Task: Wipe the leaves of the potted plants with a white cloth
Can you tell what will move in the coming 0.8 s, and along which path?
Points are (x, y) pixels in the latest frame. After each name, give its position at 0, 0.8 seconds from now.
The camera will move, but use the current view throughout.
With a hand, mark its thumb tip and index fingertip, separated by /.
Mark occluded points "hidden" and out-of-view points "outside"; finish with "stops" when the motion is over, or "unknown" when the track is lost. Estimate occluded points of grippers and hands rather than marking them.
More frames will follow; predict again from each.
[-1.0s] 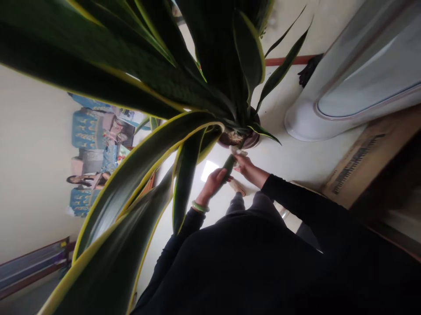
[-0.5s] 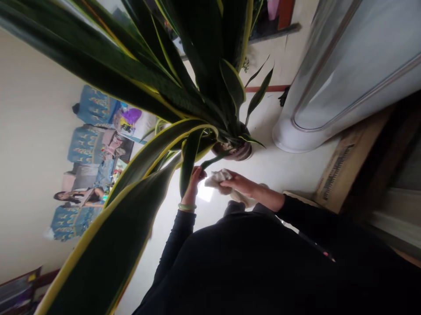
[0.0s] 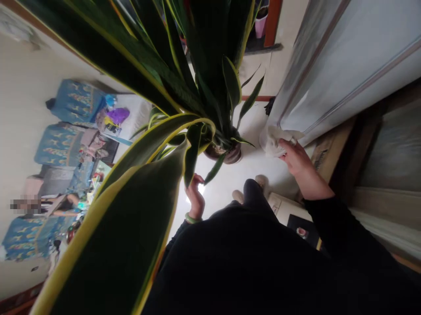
white cloth: (278, 141) (259, 133)
right hand: (276, 141)/(277, 137) (258, 130)/(257, 131)

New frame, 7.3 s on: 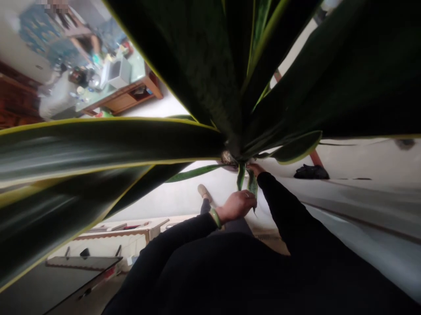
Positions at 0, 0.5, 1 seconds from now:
left hand: (251, 204)/(253, 209) (255, 205)/(256, 203) (228, 156)/(232, 148)

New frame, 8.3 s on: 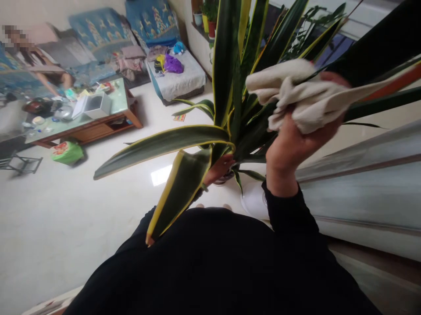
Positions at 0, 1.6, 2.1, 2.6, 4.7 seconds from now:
white cloth: (301, 94) hidden (244, 162) (239, 164) (228, 170)
left hand: (236, 160)/(229, 165) (224, 169)/(222, 169) (217, 172)/(213, 175) (241, 170)/(232, 165) (235, 164)/(233, 154)

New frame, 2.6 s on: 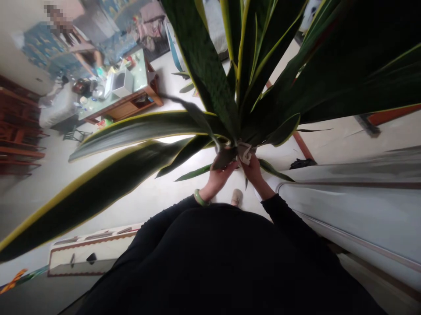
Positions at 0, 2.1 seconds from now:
white cloth: (245, 152) (223, 160)
left hand: (238, 161)/(232, 154) (221, 156)/(226, 144)
right hand: (237, 157)/(239, 151) (220, 163)/(216, 154)

